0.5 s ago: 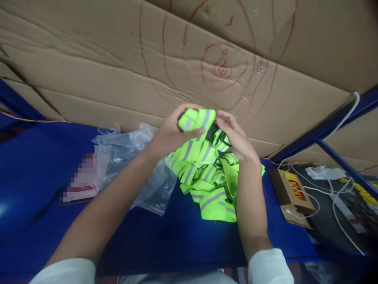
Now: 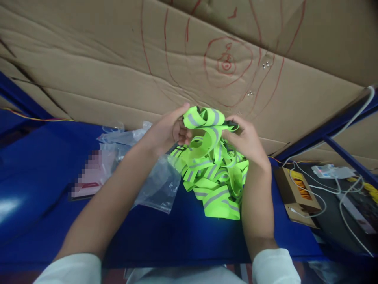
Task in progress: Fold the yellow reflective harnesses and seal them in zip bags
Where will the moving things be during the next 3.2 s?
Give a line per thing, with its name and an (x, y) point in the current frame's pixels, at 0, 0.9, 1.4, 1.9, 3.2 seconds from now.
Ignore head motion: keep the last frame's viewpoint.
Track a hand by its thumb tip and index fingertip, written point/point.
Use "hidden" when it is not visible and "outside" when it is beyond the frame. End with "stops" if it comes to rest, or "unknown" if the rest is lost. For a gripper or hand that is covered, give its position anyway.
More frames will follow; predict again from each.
yellow reflective harness: (208, 134) (211, 134) (211, 144) (199, 134) (207, 154)
left hand: (195, 98)/(194, 123) (199, 132)/(195, 120) (204, 126)/(203, 119) (181, 115)/(186, 91) (203, 145)/(209, 133)
right hand: (216, 132)/(220, 127) (231, 110)/(233, 124) (231, 130)/(226, 112) (232, 155)/(226, 109) (206, 145)/(204, 122)

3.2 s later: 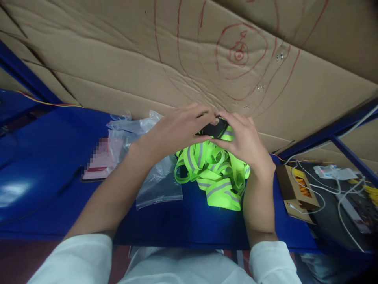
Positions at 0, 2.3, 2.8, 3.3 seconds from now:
yellow reflective harness: (214, 146) (220, 166) stops
left hand: (210, 137)/(216, 125) (113, 71)/(106, 88) (112, 61)/(114, 54) (150, 88)/(127, 63)

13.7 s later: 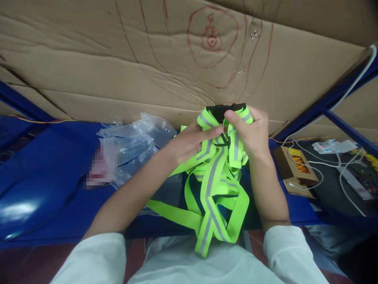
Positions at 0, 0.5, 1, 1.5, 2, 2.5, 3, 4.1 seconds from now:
yellow reflective harness: (214, 172) (213, 175) (204, 170) (204, 173) (205, 173) (205, 171) (208, 169) (222, 157)
left hand: (228, 131)/(231, 124) (223, 131)/(221, 120) (206, 117)/(207, 102) (215, 120)/(212, 117) (215, 124)/(211, 116) (220, 136)/(214, 104) (221, 139)/(224, 130) (234, 147)/(239, 146)
right hand: (222, 112)/(224, 118) (229, 115)/(226, 112) (215, 128)/(207, 113) (211, 120)/(213, 104) (211, 140)/(206, 111) (205, 125)/(203, 114) (213, 122)/(206, 109) unknown

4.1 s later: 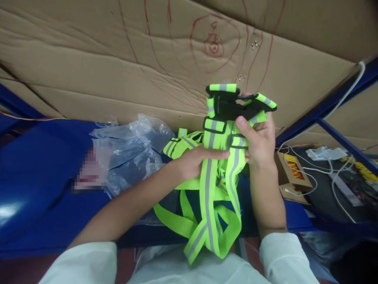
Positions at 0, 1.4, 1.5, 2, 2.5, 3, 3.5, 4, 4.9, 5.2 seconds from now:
yellow reflective harness: (221, 162) (220, 151) (216, 155) (209, 152) (214, 147) (204, 134) (217, 134) (208, 131) (219, 127) (209, 134)
left hand: (234, 153)/(239, 151) (221, 129)/(239, 144) (211, 116)/(239, 140) (228, 141)/(228, 144) (227, 135)/(233, 134) (222, 135)/(219, 115) (217, 114)/(229, 126) (217, 142)/(223, 130) (224, 144)/(225, 136) (205, 108)/(216, 116)

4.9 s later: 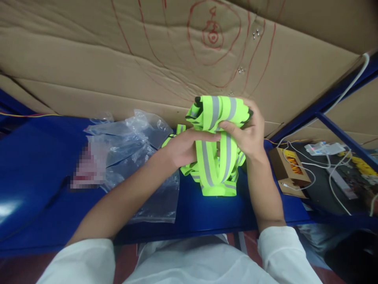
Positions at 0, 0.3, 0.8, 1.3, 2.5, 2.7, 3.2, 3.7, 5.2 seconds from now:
yellow reflective harness: (219, 122) (209, 129) (213, 128) (214, 116) (228, 105) (234, 129) (198, 218) (218, 213) (229, 202)
clear plastic zip bag: (158, 199) (158, 199) (158, 199) (158, 199) (158, 199) (158, 199) (172, 189) (187, 192) (195, 206)
left hand: (225, 140)/(225, 131) (205, 102)/(216, 111) (216, 124)/(211, 103) (207, 100)/(224, 116) (203, 126)/(188, 92) (164, 208)/(170, 190) (171, 204)/(173, 201) (187, 199)/(189, 191) (217, 230)/(229, 222)
right hand: (217, 124)/(225, 102) (219, 141)/(210, 118) (218, 123)/(214, 113) (218, 117)/(220, 101) (231, 106)/(228, 96) (235, 132)/(235, 120) (200, 222)/(204, 198) (214, 221)/(215, 197) (225, 213)/(229, 192)

